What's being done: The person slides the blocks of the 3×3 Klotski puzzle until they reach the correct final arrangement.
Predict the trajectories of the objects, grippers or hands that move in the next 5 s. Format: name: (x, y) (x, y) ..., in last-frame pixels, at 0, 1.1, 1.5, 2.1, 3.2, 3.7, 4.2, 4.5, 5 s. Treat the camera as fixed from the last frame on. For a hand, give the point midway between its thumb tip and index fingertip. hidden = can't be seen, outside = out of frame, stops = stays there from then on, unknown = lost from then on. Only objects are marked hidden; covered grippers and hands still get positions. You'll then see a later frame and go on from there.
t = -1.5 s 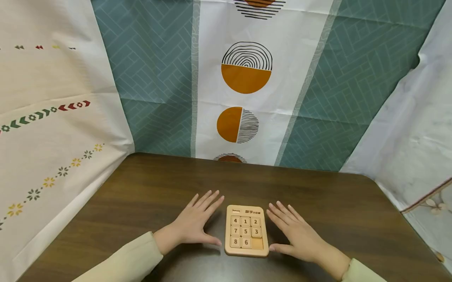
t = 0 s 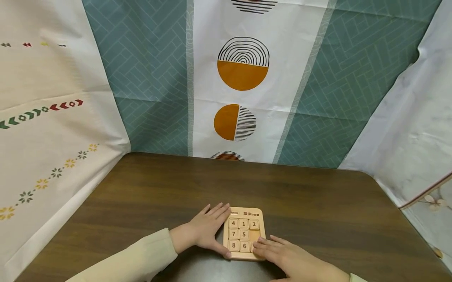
wooden number 2 tile: (254, 224) (255, 236) stops
wooden number 1 tile: (244, 223) (244, 223) (244, 226) (254, 225) hidden (255, 225) stops
wooden number 4 tile: (234, 223) (234, 223) (234, 223) (234, 223) (243, 225) stops
wooden number 7 tile: (234, 234) (234, 234) (234, 234) (234, 234) (234, 234) (234, 235) (234, 227) stops
right hand: (256, 266) (253, 256) (245, 244) (252, 242) (242, 242) (234, 258) (233, 249) (232, 253) (232, 268)

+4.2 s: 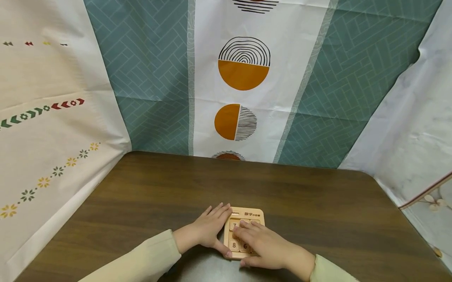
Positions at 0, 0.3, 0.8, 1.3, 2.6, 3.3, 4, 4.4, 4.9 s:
wooden number 3 tile: hidden hidden hidden hidden (256, 246) (246, 245) stops
wooden number 2 tile: (255, 235) (255, 235) (255, 235) (255, 235) (255, 235) (255, 235) (256, 236) (256, 246) (256, 248)
wooden number 8 tile: (234, 245) (234, 245) (234, 244) (235, 234) stops
right hand: (233, 248) (232, 252) (232, 266) (235, 263) (247, 274) (238, 274) (247, 261) (247, 274) (247, 241)

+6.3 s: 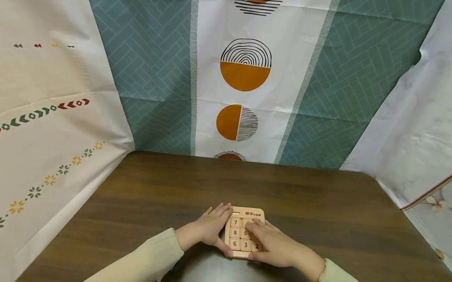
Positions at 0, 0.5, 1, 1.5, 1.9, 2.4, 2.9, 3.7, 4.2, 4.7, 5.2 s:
wooden number 3 tile: (246, 245) (246, 245) (246, 245) (246, 245) (246, 245) (246, 245) (246, 245) hidden hidden (245, 245) (235, 244)
wooden number 7 tile: (236, 222) (236, 222) (236, 223) (240, 223) (245, 223) stops
wooden number 8 tile: (235, 233) (235, 233) (235, 233) (235, 233) (235, 233) (234, 233) (235, 224) stops
wooden number 6 tile: (234, 244) (234, 244) (234, 244) (234, 244) (234, 244) (234, 244) (234, 244) (235, 243) (235, 233) stops
right hand: (244, 240) (252, 241) (234, 238) (235, 238) (242, 239) (231, 254) (232, 242) (232, 265) (232, 256) (238, 270) (230, 269)

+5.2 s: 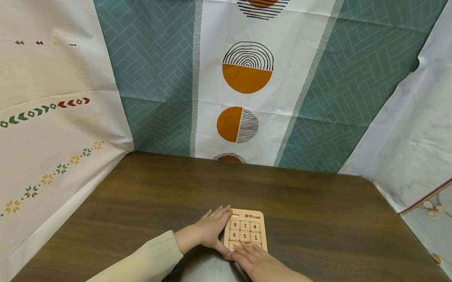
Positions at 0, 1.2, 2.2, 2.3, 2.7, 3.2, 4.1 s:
wooden number 4 tile: (255, 226) (255, 226) (255, 226) (255, 226) (255, 227) (255, 230) (256, 236)
right hand: (231, 271) (244, 263) (248, 245) (248, 243) (247, 247) (248, 251) (248, 257)

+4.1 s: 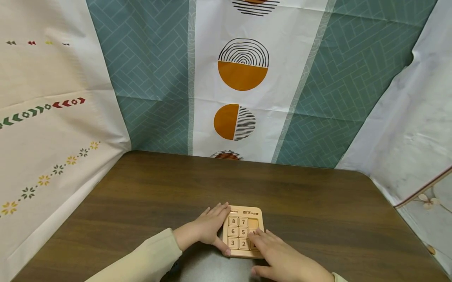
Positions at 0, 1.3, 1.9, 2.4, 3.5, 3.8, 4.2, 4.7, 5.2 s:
wooden number 7 tile: (244, 222) (244, 222) (254, 223) (254, 222) hidden hidden hidden hidden (253, 222)
wooden number 8 tile: (234, 221) (234, 221) (234, 221) (234, 221) (233, 221) (235, 221) (241, 221) stops
right hand: (246, 253) (243, 239) (250, 239) (250, 238) (230, 239) (233, 239) (239, 239) (241, 242) (231, 254)

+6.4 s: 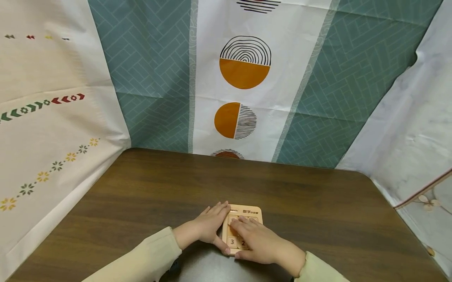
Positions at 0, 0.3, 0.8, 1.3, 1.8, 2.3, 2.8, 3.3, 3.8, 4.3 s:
wooden number 3 tile: (232, 242) (232, 242) (232, 241) (233, 231) stops
wooden number 2 tile: (242, 243) hidden hidden hidden hidden (242, 242) (240, 241) (232, 240) stops
right hand: (230, 239) (230, 244) (230, 265) (229, 254) (232, 259) (241, 264) (238, 265) (231, 263) (237, 263) (252, 265)

